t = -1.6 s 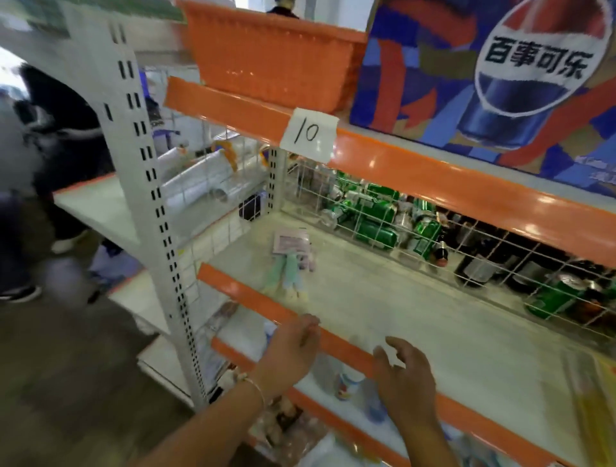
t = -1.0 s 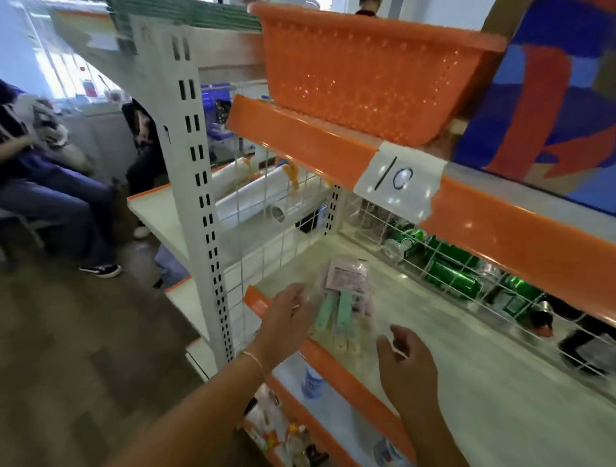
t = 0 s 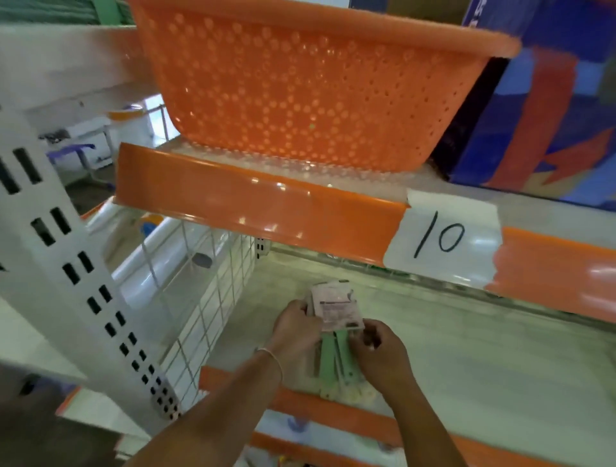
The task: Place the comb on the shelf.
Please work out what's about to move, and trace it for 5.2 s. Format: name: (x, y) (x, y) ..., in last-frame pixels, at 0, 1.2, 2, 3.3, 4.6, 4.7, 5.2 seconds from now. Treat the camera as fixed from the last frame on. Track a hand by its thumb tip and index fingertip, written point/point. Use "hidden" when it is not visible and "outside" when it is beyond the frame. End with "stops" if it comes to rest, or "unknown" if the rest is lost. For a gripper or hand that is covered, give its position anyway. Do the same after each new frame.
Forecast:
green packaged comb: (337, 320) (456, 349) (350, 341) (292, 324) (283, 325) (283, 325) (278, 322)
left hand: (316, 317)/(315, 307) (428, 337)/(431, 336) (316, 318)/(319, 326) (250, 326)/(247, 301) (265, 350)/(265, 340) (266, 349)/(266, 341) (330, 326)/(333, 309)
right hand: (352, 338)/(354, 324) (465, 356)/(475, 342) (352, 344)/(360, 333) (301, 331)/(309, 305) (292, 345)/(290, 330) (293, 350)/(289, 333) (377, 338)/(376, 314)

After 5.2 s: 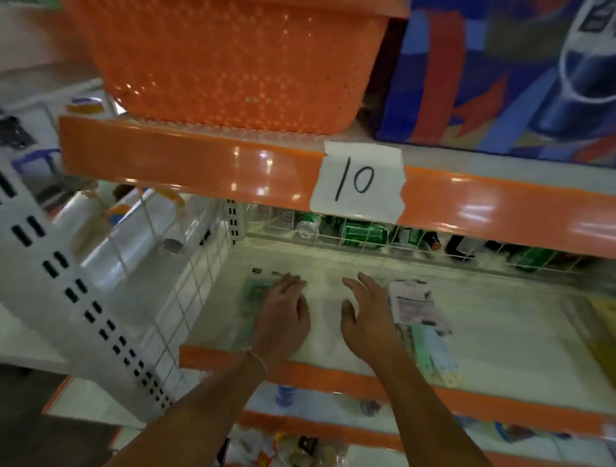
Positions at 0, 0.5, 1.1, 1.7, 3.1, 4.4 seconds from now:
green packaged comb: (414, 316) (413, 312) (408, 305) (334, 286) (260, 301) (257, 300)
left hand: (301, 296)/(303, 281) (375, 316)/(379, 298) (346, 315)/(354, 297) (311, 278)/(311, 285) (234, 298)/(234, 287) (224, 303)/(229, 304)
right hand: (345, 303)/(345, 282) (403, 329)/(420, 319) (385, 320)/(412, 302) (345, 287)/(327, 289) (264, 308)/(272, 320) (282, 311)/(275, 307)

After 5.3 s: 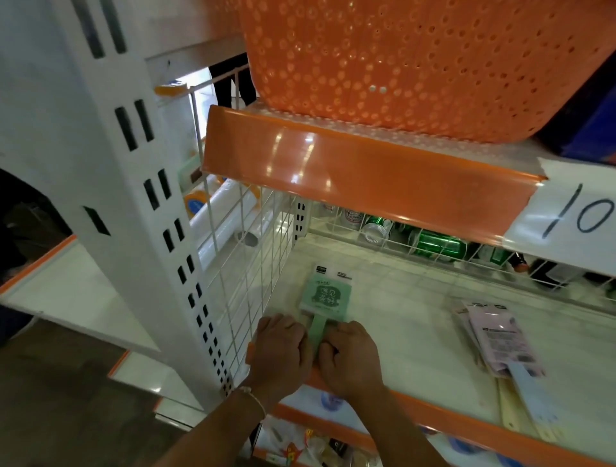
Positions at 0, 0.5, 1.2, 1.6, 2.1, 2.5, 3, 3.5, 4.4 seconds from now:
blue packaged comb: (506, 350) (506, 350) (502, 340) (526, 343) (467, 334) (423, 334) (378, 323) (373, 321) (369, 320)
left hand: (303, 335)/(300, 347) (379, 308)/(383, 308) (484, 340)/(483, 329) (479, 319)/(488, 331) (439, 293)/(439, 312) (350, 276)/(355, 289) (306, 295)/(304, 298) (314, 296)/(311, 300) (314, 298)/(310, 290)
right hand: (328, 339)/(331, 356) (433, 326)/(426, 320) (490, 352)/(521, 330) (537, 340)/(525, 338) (493, 330)/(479, 329) (440, 335)/(448, 323) (390, 329)/(397, 323) (371, 328)/(375, 323) (372, 329)/(369, 324)

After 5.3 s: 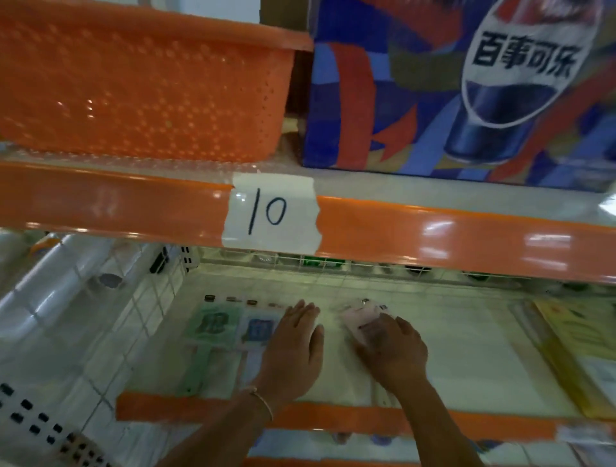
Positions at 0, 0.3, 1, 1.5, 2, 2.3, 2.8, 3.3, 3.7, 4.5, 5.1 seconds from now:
blue packaged comb: (372, 332) (374, 328) (348, 320) (303, 330) (263, 337) (258, 338) stops
yellow packaged comb: hidden hidden (384, 340) (384, 340) (384, 340) (384, 340) (384, 340) (384, 340) (384, 340) (384, 340) (393, 327)
left hand: (320, 325)/(318, 306) (338, 327)/(335, 306) (324, 298)/(322, 317) (221, 306)/(227, 303) (186, 337)/(186, 331) (189, 336)/(183, 321) (191, 338)/(188, 324) (189, 341)/(185, 332) (189, 339)/(187, 331) (247, 345)/(246, 325) (353, 343)/(344, 324)
right hand: (353, 341)/(377, 320) (358, 341)/(378, 317) (371, 322)/(353, 321) (311, 332)/(325, 315) (272, 337)/(275, 342) (265, 337)/(273, 347) (269, 344)/(273, 349) (267, 342)/(270, 351) (274, 345)/(272, 349) (335, 336)/(341, 329) (380, 338)/(390, 329)

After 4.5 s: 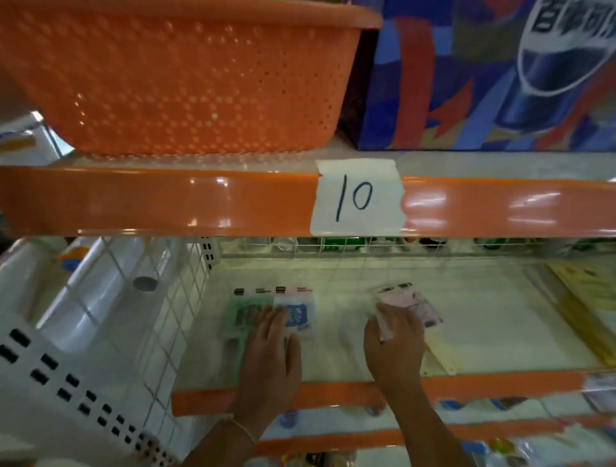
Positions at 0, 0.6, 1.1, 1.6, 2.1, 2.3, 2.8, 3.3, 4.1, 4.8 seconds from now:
yellow packaged comb: (417, 316) (435, 302) (385, 314) (349, 326) (335, 326) (334, 325) (329, 323) (322, 319) (313, 338) (313, 338)
yellow packaged comb: hidden hidden (418, 316) (418, 316) (418, 316) (418, 316) (418, 316) (418, 316) (408, 309) (405, 306)
left hand: (294, 332)/(286, 313) (395, 320)/(380, 304) (345, 295)/(350, 313) (228, 319)/(228, 311) (231, 323)/(226, 318) (232, 322)/(224, 311) (236, 322)/(229, 313) (234, 324)/(224, 314) (239, 325)/(226, 309) (317, 334)/(309, 307)
right hand: (375, 315)/(377, 309) (417, 313)/(424, 303) (387, 316)/(382, 306) (356, 324)/(365, 306) (344, 330)/(357, 314) (341, 330)/(348, 314) (342, 334)/(345, 322) (332, 327)/(332, 311) (380, 313)/(399, 290) (391, 308)/(406, 290)

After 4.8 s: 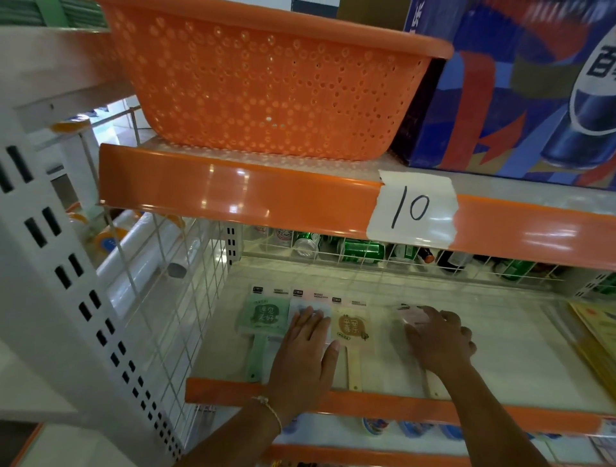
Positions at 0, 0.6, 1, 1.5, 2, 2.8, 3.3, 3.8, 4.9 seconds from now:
yellow packaged comb: (421, 324) (372, 328) (352, 331) (363, 331) (354, 332) (352, 333) (352, 334) (356, 328) (356, 328)
yellow packaged comb: hidden (426, 337) (426, 337) (426, 337) (426, 337) (426, 337) (426, 337) (426, 337) (438, 329)
left hand: (337, 339)/(328, 312) (339, 311)/(343, 312) (332, 300)/(337, 315) (253, 313)/(241, 302) (260, 318)/(247, 302) (260, 319)/(246, 302) (261, 320)/(246, 303) (260, 316)/(248, 308) (416, 309)/(414, 330)
right hand: (407, 325)/(423, 309) (389, 303)/(356, 312) (360, 327)/(352, 317) (367, 322)/(375, 318) (362, 331)/(374, 333) (359, 336)/(365, 330) (364, 339)/(365, 335) (377, 334)/(379, 326) (438, 339)/(452, 318)

